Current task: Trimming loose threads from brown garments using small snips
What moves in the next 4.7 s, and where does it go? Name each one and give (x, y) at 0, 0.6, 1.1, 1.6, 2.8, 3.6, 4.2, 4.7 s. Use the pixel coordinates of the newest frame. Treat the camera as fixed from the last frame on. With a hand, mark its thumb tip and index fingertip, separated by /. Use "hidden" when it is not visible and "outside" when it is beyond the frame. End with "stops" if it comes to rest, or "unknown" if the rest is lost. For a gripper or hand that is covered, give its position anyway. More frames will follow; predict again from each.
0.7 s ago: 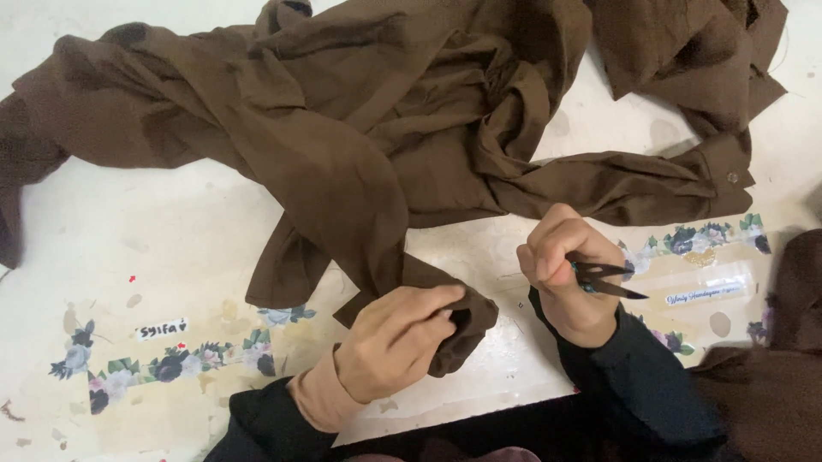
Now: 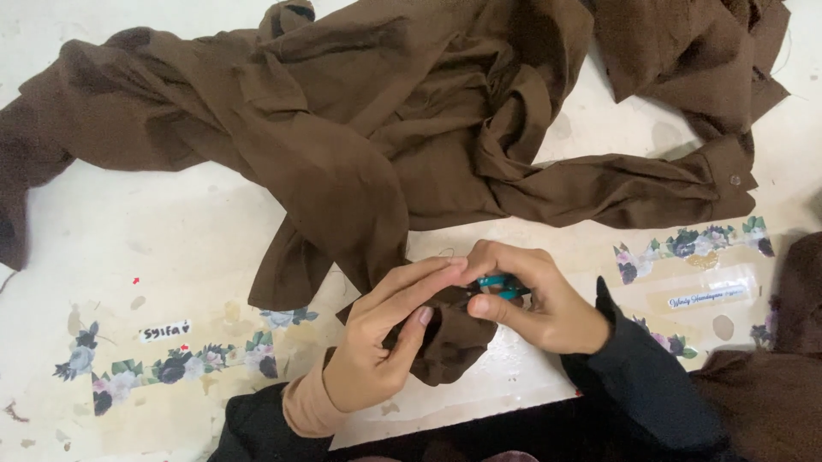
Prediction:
small black and teal thread snips: (493, 286) (511, 276) (540, 251) (486, 275) (476, 307) (549, 242) (505, 299) (467, 347)
left hand: (425, 305)/(454, 269) (405, 282)/(360, 235) (451, 309)/(456, 314) (441, 317)/(444, 321) (437, 310)/(439, 311) (431, 334)/(426, 321) (422, 305)/(411, 235) (425, 299)/(446, 249)
right hand: (472, 302)/(456, 285) (465, 280)/(465, 285) (494, 239)/(501, 259) (447, 280)/(448, 256) (474, 308)/(473, 297) (519, 232)/(513, 252) (519, 270)/(512, 263) (431, 317)/(423, 316)

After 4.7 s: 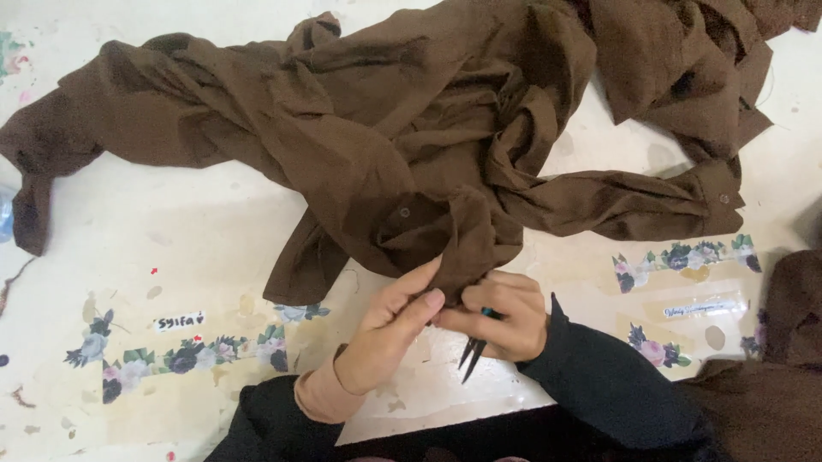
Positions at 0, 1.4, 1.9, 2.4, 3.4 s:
small black and teal thread snips: (478, 343) hidden (482, 319) (532, 259) (539, 252)
left hand: (439, 296)/(459, 251) (451, 313)/(457, 260) (364, 260)/(360, 221) (395, 272)/(411, 273) (344, 287)/(386, 287)
right hand: (444, 314)/(436, 313) (467, 301)/(478, 280) (450, 358)/(451, 308) (508, 249)/(498, 248) (511, 235)/(487, 217)

